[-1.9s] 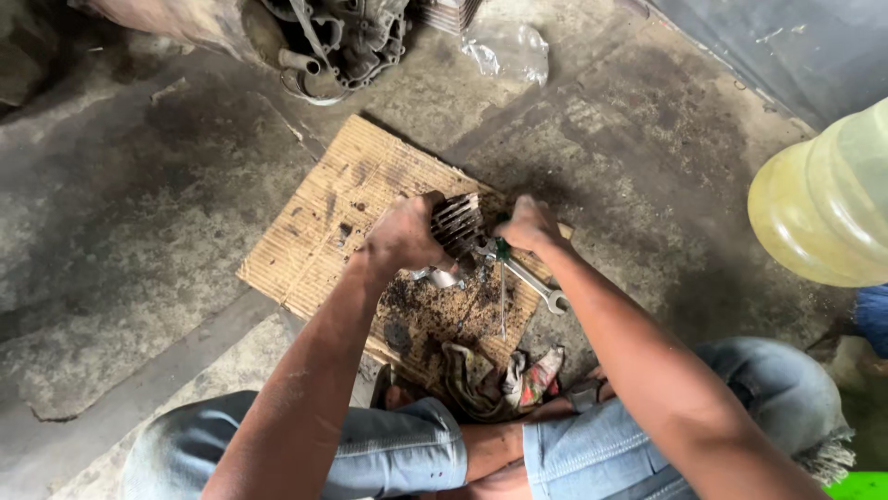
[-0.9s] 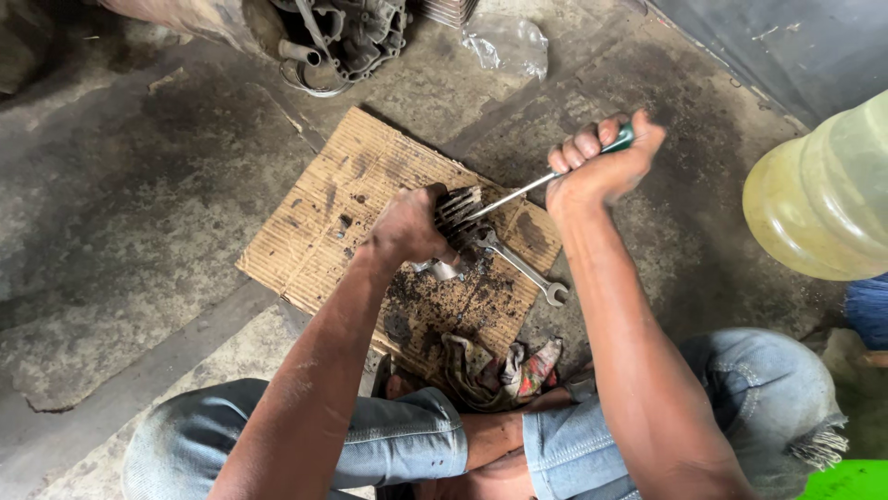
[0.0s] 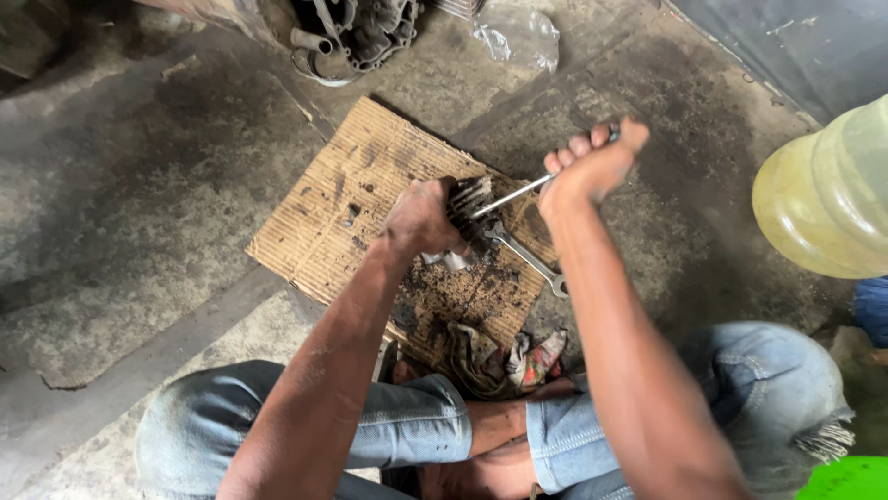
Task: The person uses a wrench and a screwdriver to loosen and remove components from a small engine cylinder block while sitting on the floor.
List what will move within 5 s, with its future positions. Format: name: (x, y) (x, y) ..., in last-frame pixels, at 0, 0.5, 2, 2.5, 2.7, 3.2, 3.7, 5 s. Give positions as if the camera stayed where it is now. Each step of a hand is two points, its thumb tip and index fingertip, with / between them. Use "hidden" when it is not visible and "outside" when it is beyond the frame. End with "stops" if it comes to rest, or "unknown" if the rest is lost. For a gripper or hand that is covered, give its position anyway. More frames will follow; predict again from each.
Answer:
green-handled screwdriver: (548, 178) (541, 169) (561, 166) (554, 170) (546, 173) (548, 184) (539, 192) (553, 147)
right hand: (627, 124)/(598, 147) (610, 118)/(589, 136) (646, 100)/(613, 118) (624, 109)/(605, 138) (607, 109)/(594, 129) (621, 140)/(601, 165) (592, 143)/(578, 156) (618, 73)/(596, 100)

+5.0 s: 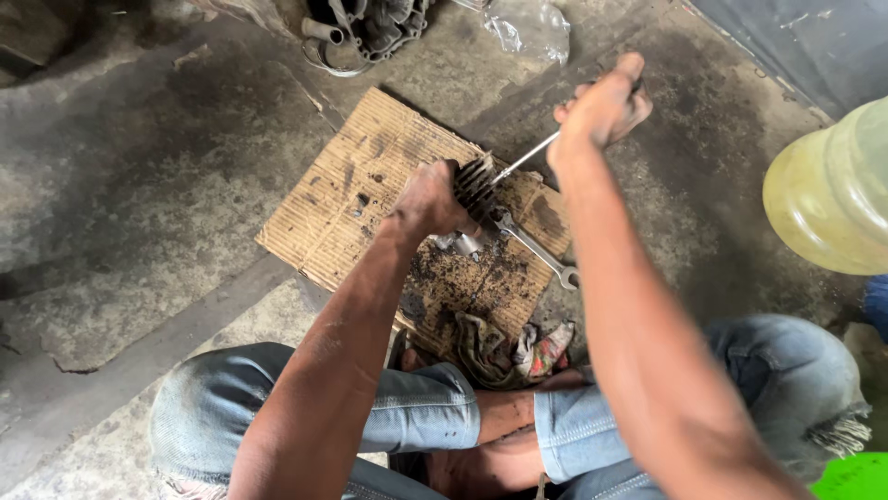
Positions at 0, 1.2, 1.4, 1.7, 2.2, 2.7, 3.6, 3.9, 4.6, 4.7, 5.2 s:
finned engine cylinder block: (470, 200) (431, 141) (432, 145) (424, 169) (424, 173) (407, 124) (456, 222) (466, 219) stops
green-handled screwdriver: (559, 135) (626, 210) (607, 215) (604, 219) (602, 213) (604, 212) (609, 175) (591, 156) (545, 178) (538, 184) (545, 192)
left hand: (476, 223)/(460, 201) (443, 171)/(457, 142) (441, 217)/(466, 170) (427, 232)/(445, 190) (430, 227)/(439, 193) (419, 178)/(415, 122) (463, 231)/(454, 197) (467, 249)/(461, 199) stops
right hand: (625, 60)/(603, 87) (645, 118)/(645, 144) (625, 124)/(629, 151) (613, 133)/(618, 159) (606, 133)/(612, 159) (607, 134)/(609, 155) (695, 100)/(662, 128) (702, 87)/(658, 116) (618, 116)/(593, 139) (602, 131)/(580, 149) (620, 125)/(596, 146)

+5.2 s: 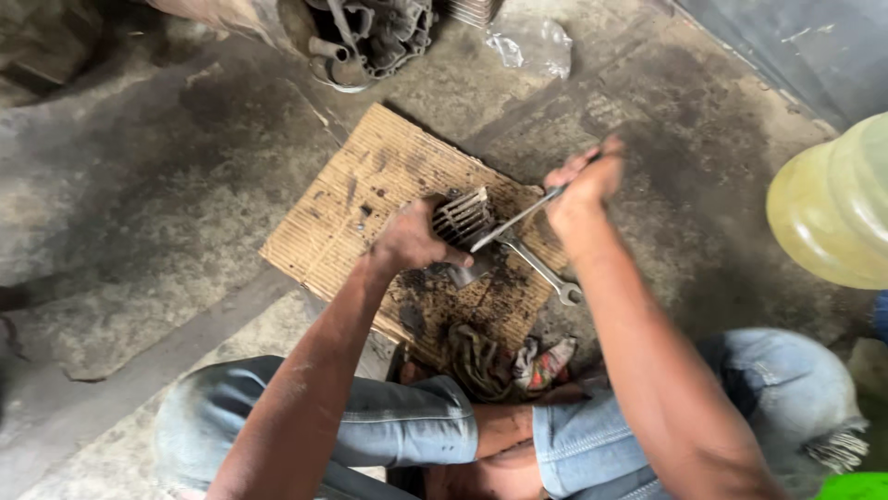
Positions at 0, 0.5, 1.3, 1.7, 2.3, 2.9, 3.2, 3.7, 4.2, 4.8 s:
green-handled screwdriver: (542, 201) (564, 160) (534, 178) (530, 180) (575, 144) (564, 144) (556, 154) (544, 149) (569, 163) (558, 169)
right hand: (619, 136)/(594, 157) (667, 91)/(624, 121) (610, 119)/(583, 141) (601, 132)/(573, 149) (683, 70)/(637, 99) (663, 63)/(624, 98) (650, 69)/(612, 108) (613, 65)/(583, 92) (651, 117)/(624, 137) (640, 107)/(613, 127)

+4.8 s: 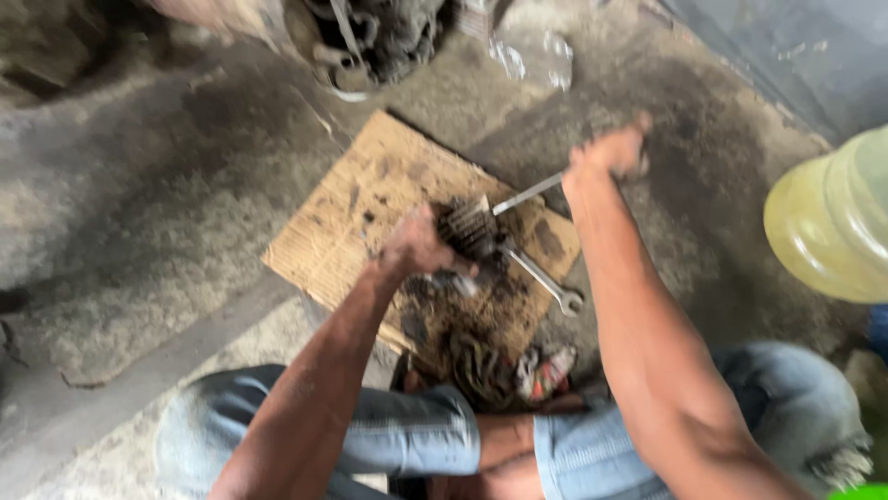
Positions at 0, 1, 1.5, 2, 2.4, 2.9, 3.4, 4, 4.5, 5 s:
finned engine cylinder block: (466, 239) (467, 235) (464, 231) (470, 237) (472, 232) (469, 238) (471, 235) (472, 240) (478, 243) (486, 252)
green-handled screwdriver: (563, 176) (599, 142) (540, 173) (570, 159) (567, 157) (558, 155) (542, 174) (550, 175) (549, 192) (574, 180)
left hand: (475, 263)/(463, 228) (474, 260)/(467, 223) (477, 254)/(468, 223) (480, 263)/(470, 223) (479, 260)/(470, 217) (478, 264)/(471, 221) (480, 261)/(470, 222) (487, 262)/(476, 229) (487, 261)/(475, 237) (490, 268)/(471, 248)
right hand: (644, 116)/(618, 135) (693, 82)/(649, 111) (578, 115)/(557, 135) (662, 80)/(628, 119) (652, 77)/(621, 118) (639, 63)/(613, 99) (615, 94)/(593, 117) (612, 113)/(595, 138) (598, 144)/(583, 157) (663, 93)/(627, 133)

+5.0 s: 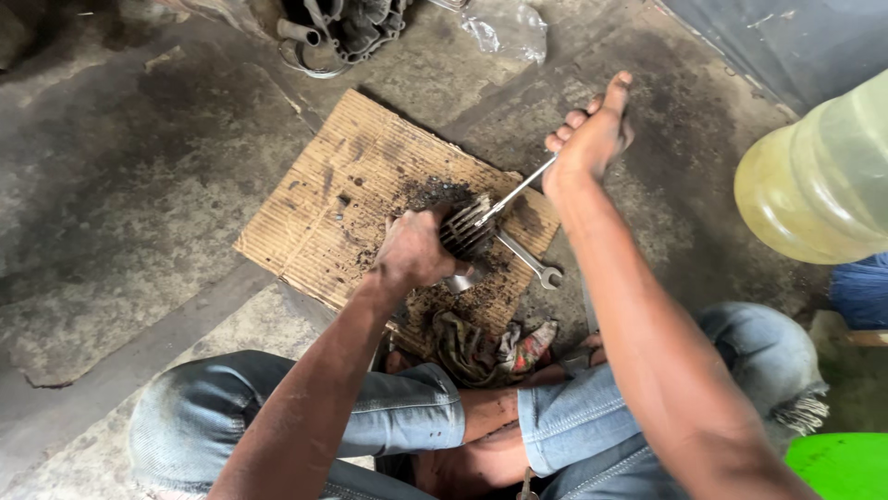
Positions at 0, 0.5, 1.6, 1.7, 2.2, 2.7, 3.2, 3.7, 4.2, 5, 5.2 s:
finned engine cylinder block: (465, 237) (462, 241) (460, 231) (455, 225) (461, 218) (463, 210) (461, 207) (471, 211) (469, 215) (465, 238) (445, 248)
green-handled screwdriver: (548, 164) (536, 184) (588, 178) (593, 173) (587, 169) (563, 175) (556, 174) (551, 172) (546, 184) (529, 199) (555, 190)
left hand: (469, 253)/(450, 234) (464, 257)/(452, 232) (487, 248)/(462, 211) (484, 242)/(457, 197) (466, 245)/(444, 202) (444, 254)/(440, 210) (438, 253)/(440, 222) (463, 244)/(455, 213) (442, 246)/(452, 222) (447, 271)/(424, 211) (486, 285)/(420, 231)
right hand: (631, 77)/(598, 117) (594, 121)/(576, 149) (656, 102)/(627, 133) (672, 98)/(638, 128) (681, 88)/(641, 124) (653, 109)/(621, 141) (647, 108)/(616, 139) (613, 105)/(597, 136) (606, 123)/(593, 152) (555, 115)/(543, 140) (613, 99)/(585, 128)

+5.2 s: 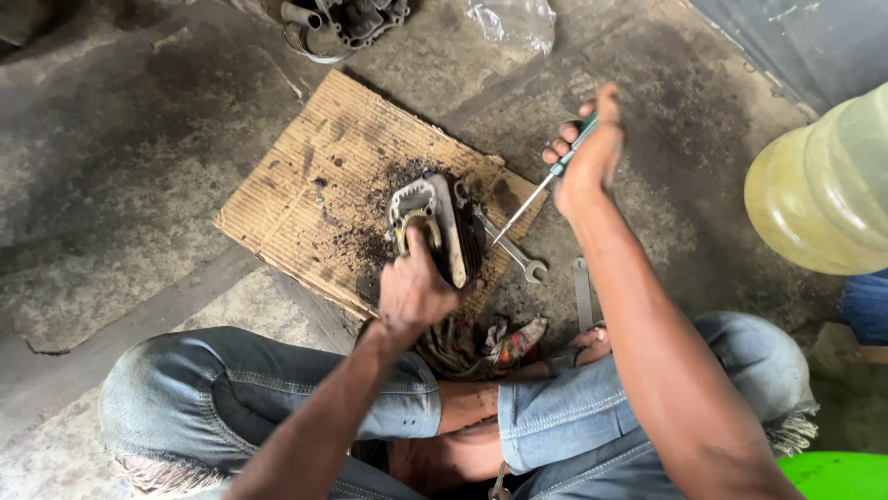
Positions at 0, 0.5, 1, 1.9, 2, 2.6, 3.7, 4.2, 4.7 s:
finned engine cylinder block: (434, 232) (449, 236) (444, 237) (438, 182) (433, 190) (439, 186) stops
green-handled screwdriver: (549, 178) (544, 182) (530, 175) (577, 173) (574, 165) (544, 155) (544, 178) (538, 169) (526, 176)
left hand: (475, 273)/(410, 214) (479, 280)/(462, 167) (486, 216)/(486, 173) (422, 226)/(426, 158) (414, 237)/(425, 163) (429, 232)/(418, 145) (421, 231)/(426, 152) (418, 228)/(430, 165) (421, 228)/(433, 169)
right hand: (614, 84)/(584, 115) (602, 102)/(579, 128) (575, 93)/(557, 124) (649, 88)/(622, 117) (657, 86)/(626, 116) (636, 99)/(610, 127) (543, 175)/(551, 179) (551, 173)/(542, 166) (526, 172)/(551, 174)

